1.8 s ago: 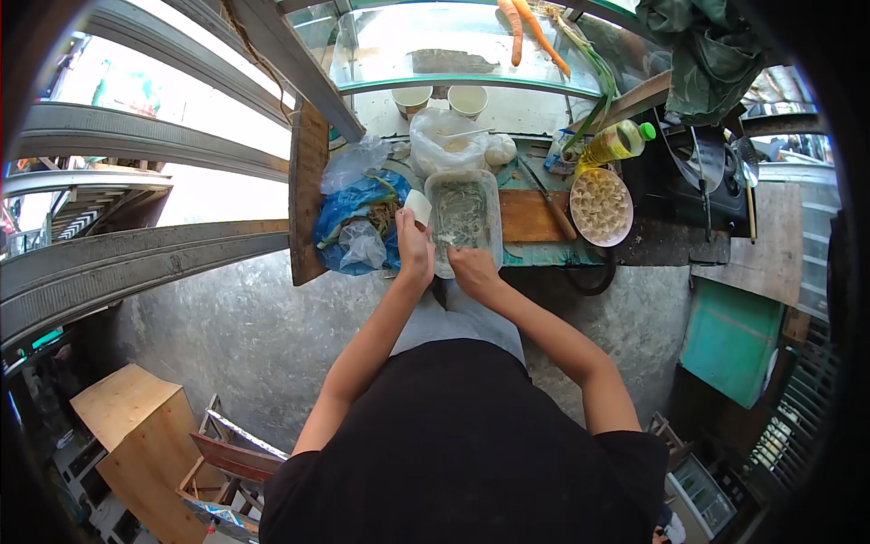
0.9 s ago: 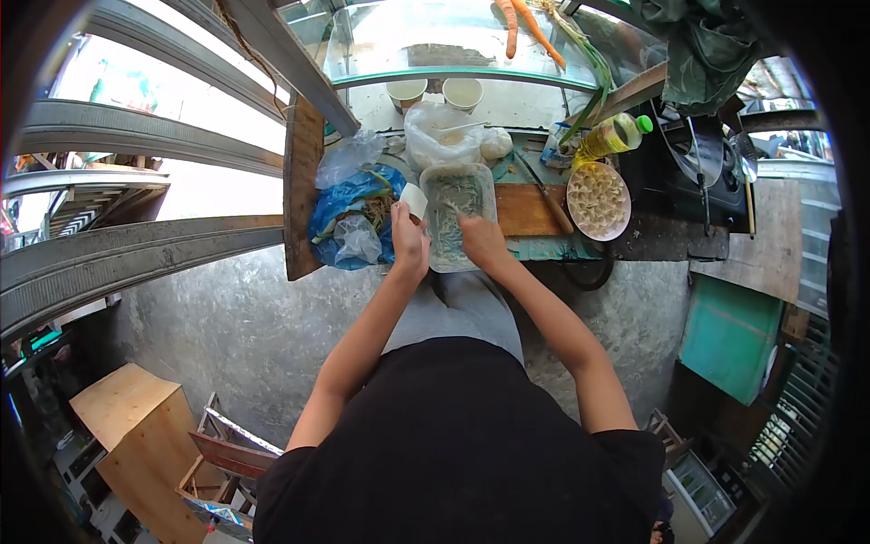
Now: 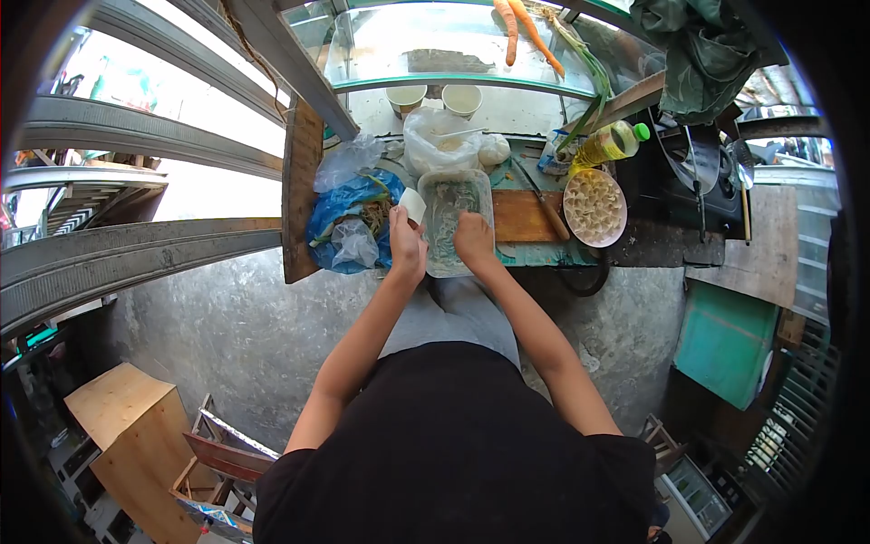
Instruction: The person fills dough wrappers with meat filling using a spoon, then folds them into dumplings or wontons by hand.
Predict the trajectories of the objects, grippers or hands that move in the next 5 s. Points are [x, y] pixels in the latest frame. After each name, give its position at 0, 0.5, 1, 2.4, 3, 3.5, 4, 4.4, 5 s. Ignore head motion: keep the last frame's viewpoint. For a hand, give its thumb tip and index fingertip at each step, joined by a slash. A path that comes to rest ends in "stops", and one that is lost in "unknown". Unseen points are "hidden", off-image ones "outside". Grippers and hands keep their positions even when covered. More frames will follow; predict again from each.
square dough wrapper: [413, 205] [413, 205] [413, 204] [411, 204] [412, 204] [419, 213] [428, 229] stops
metal spoon: [464, 211] [476, 209] [475, 230] [477, 242] [474, 241] [480, 262] [468, 260] [459, 243] [466, 244]
left hand: [400, 206]/[409, 202] [402, 206]/[408, 199] [399, 207]/[407, 201] [399, 203]/[407, 198] [398, 207]/[408, 201] [404, 213]/[415, 208] [417, 231]/[425, 227] stops
right hand: [465, 224]/[462, 225] [473, 227]/[472, 229] [478, 246]/[476, 247] [481, 259]/[479, 261] [473, 258]/[474, 260] [488, 272]/[489, 272] [478, 270]/[479, 271] [460, 261]/[463, 259] [466, 262]/[468, 263]

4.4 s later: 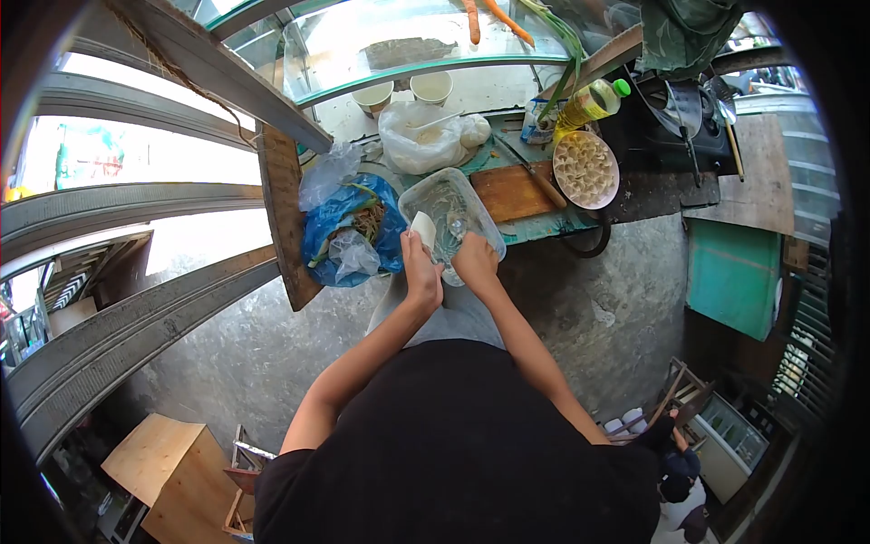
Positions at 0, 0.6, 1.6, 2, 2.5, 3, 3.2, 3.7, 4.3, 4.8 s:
square dough wrapper: [424, 228] [421, 227] [413, 221] [408, 208] [409, 208] [404, 215] [409, 214] [397, 224] [414, 253] [417, 251]
metal spoon: [458, 233] [465, 233] [458, 215] [455, 199] [441, 226] [443, 205] [438, 220] [461, 218] [454, 243] [459, 242]
left hand: [413, 232]/[421, 226] [408, 232]/[417, 226] [401, 227]/[408, 219] [397, 213]/[401, 205] [398, 211]/[405, 202] [390, 221]/[396, 210] [393, 218]/[403, 208] [386, 230]/[387, 220] [406, 261]/[407, 256] [408, 256]/[414, 249]
right hand: [463, 251]/[465, 248] [469, 251]/[470, 251] [462, 231]/[463, 226] [464, 214]/[461, 208] [462, 242]/[462, 240] [453, 222]/[452, 219] [449, 235]/[446, 230] [468, 222]/[467, 220] [471, 247]/[471, 247] [470, 239]/[470, 239]

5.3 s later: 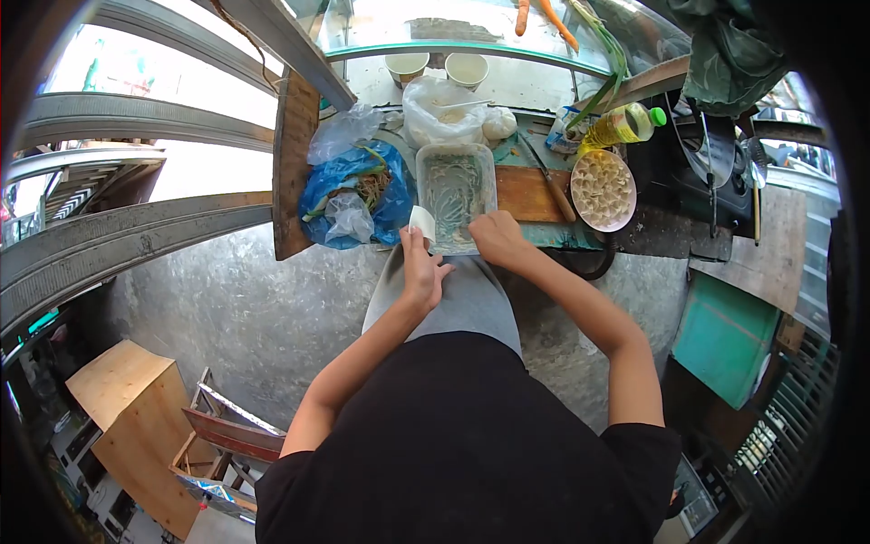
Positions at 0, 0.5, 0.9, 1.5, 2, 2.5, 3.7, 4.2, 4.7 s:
square dough wrapper: [423, 223] [422, 222] [419, 223] [422, 223] [419, 226] [418, 224] [450, 215] [470, 211] [469, 202]
metal spoon: [466, 228] [457, 232] [462, 197] [442, 222] [444, 176] [457, 185] [481, 210] [484, 223] [499, 225]
left hand: [413, 227]/[416, 223] [414, 225]/[420, 219] [412, 228]/[417, 222] [412, 228]/[414, 219] [411, 230]/[416, 223] [410, 228]/[415, 221] [446, 224]/[443, 213] [456, 219]/[467, 203] [454, 208]/[463, 194]
right hand: [479, 235]/[480, 236] [470, 238]/[468, 235] [473, 208]/[472, 206] [455, 239]/[455, 237] [457, 183]/[459, 184] [467, 202]/[469, 202] [503, 233]/[495, 255] [501, 239]/[499, 254] [517, 238]/[513, 254]

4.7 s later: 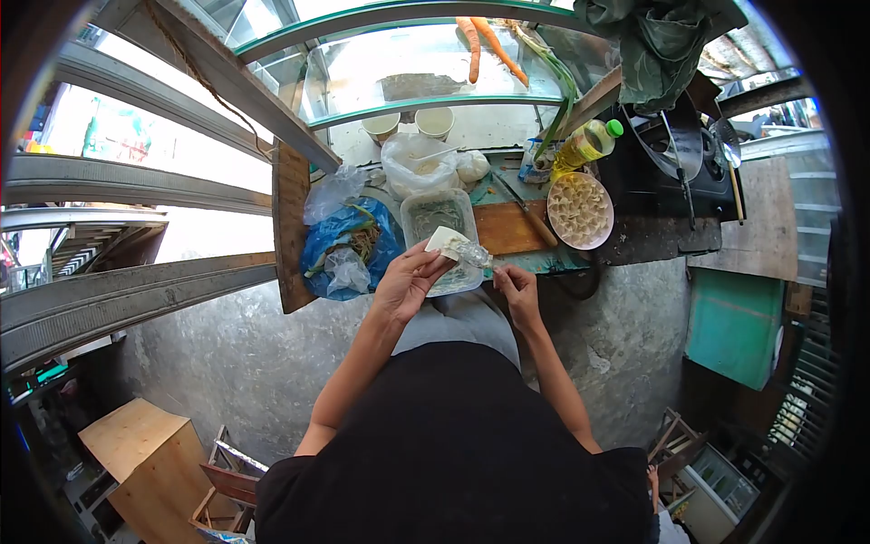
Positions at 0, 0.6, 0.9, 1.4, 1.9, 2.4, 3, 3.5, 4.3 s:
metal spoon: [478, 260] [469, 229] [463, 227] [477, 226] [483, 243] [470, 264] [503, 266] [469, 274] [485, 252]
left hand: [434, 251]/[441, 237] [438, 245]/[449, 231] [435, 248]/[447, 236] [437, 251]/[448, 238] [436, 254]/[447, 241] [439, 262]/[452, 247] [425, 264]/[438, 250] [433, 270]/[452, 256] [436, 266]/[453, 254]
right hand: [497, 270]/[496, 284] [490, 249]/[493, 279] [479, 250]/[476, 282] [497, 246]/[493, 274] [492, 262]/[483, 281] [496, 269]/[506, 291] [526, 270]/[535, 289] [490, 279]/[493, 301] [501, 266]/[504, 299]

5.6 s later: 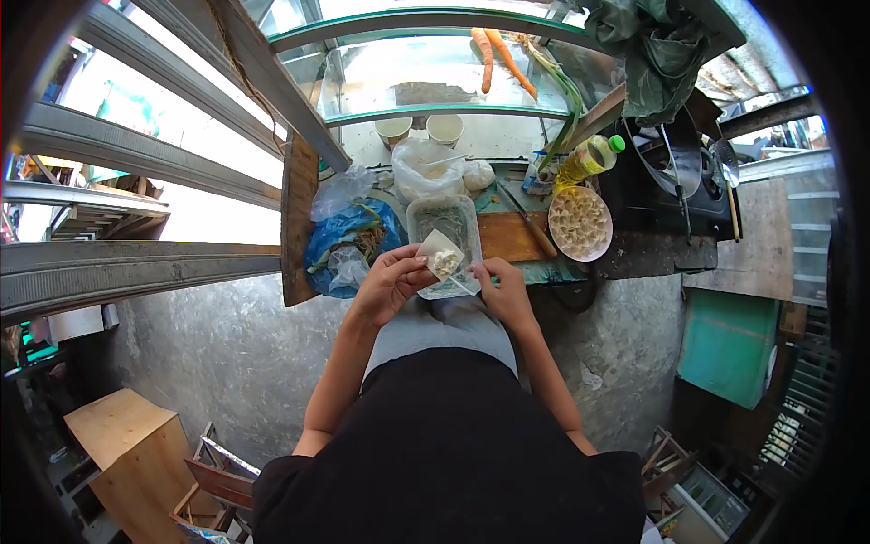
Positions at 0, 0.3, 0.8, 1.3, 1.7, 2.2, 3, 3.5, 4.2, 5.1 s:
square dough wrapper: [442, 254] [455, 262] [452, 259] [461, 260] [465, 251] [468, 234] [474, 242] [476, 241] [472, 253] [481, 284]
left hand: [421, 258]/[435, 249] [437, 263]/[447, 249] [435, 262]/[446, 248] [448, 264]/[460, 253] [451, 263]/[464, 249] [454, 242]/[464, 220] [461, 239]/[474, 230] [463, 242]/[474, 232] [460, 255]/[469, 240] [470, 283]/[478, 275]
right hand: [476, 269]/[479, 272] [476, 262]/[465, 259] [480, 277]/[475, 260] [475, 282]/[479, 261] [479, 268]/[486, 251] [480, 249]/[486, 239] [499, 248]/[496, 237] [502, 244]/[500, 234] [513, 241]/[505, 237] [488, 282]/[482, 270]

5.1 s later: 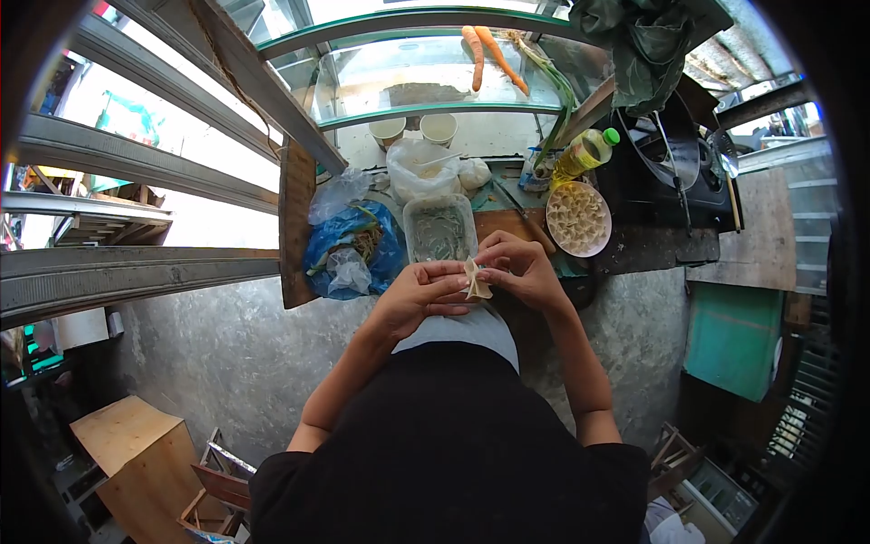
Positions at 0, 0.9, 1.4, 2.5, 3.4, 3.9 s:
square dough wrapper: [474, 280] [479, 298] [474, 284] [459, 306] [603, 308] [632, 300]
left hand: [463, 280]/[472, 271] [466, 281]/[475, 270] [455, 280]/[470, 270] [449, 305]/[463, 293] [601, 304]/[596, 298] [630, 294]/[625, 292]
right hand: [482, 278]/[475, 266] [493, 305]/[496, 290] [491, 293]/[496, 284] [477, 321]/[480, 308] [615, 313]/[617, 303] [642, 303]/[644, 294]

